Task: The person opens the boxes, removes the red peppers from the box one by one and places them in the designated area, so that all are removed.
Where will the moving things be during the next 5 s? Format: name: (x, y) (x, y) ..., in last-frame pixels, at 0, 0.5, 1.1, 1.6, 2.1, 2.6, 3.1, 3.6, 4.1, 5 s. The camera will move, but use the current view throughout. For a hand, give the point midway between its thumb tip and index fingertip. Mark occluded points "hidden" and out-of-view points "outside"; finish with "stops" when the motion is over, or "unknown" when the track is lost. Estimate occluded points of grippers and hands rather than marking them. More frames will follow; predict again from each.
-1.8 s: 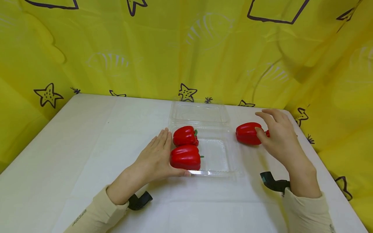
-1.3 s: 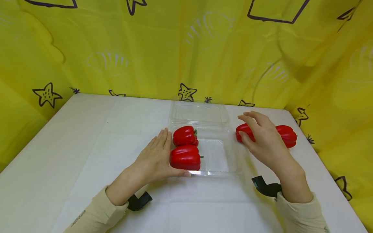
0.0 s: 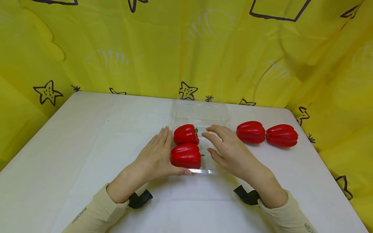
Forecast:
red bell pepper: (186, 156) (186, 156) (186, 156) (188, 156) (193, 157) (201, 157) (207, 156) (212, 154) (213, 152) (222, 143)
right hand: (208, 143) (198, 149) (187, 157) (188, 157) (192, 158) (197, 159) (203, 157) (207, 154) (210, 152) (220, 145)

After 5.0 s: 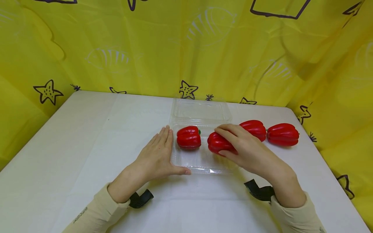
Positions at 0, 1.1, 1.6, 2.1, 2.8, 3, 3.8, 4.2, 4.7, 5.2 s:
red bell pepper: (222, 142) (238, 138) (249, 136) (256, 137) (256, 144) (256, 146) (256, 151) stops
right hand: (221, 144) (237, 139) (248, 137) (255, 138) (253, 144) (252, 147) (251, 151) (249, 145) (232, 139) (212, 136)

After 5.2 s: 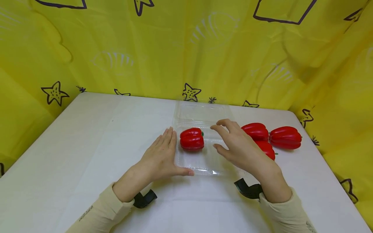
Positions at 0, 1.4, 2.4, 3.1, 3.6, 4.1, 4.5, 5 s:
red bell pepper: (192, 139) (191, 139) (197, 143) (200, 143) (201, 144) (201, 145) (202, 144) (205, 141)
right hand: (215, 137) (192, 142) (194, 145) (197, 143) (197, 146) (197, 147) (198, 146) (202, 141)

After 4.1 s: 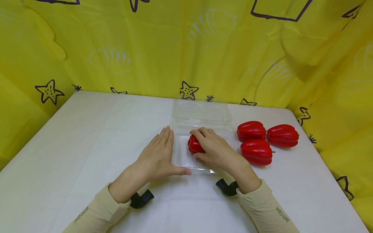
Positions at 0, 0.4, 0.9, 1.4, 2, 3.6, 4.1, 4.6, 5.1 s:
red bell pepper: (199, 144) (199, 143) (203, 140) (210, 136) (224, 134) (259, 135) (272, 138) (286, 141) (289, 146)
right hand: (195, 146) (195, 145) (199, 140) (209, 136) (223, 134) (258, 136) (271, 138) (284, 142) (288, 148)

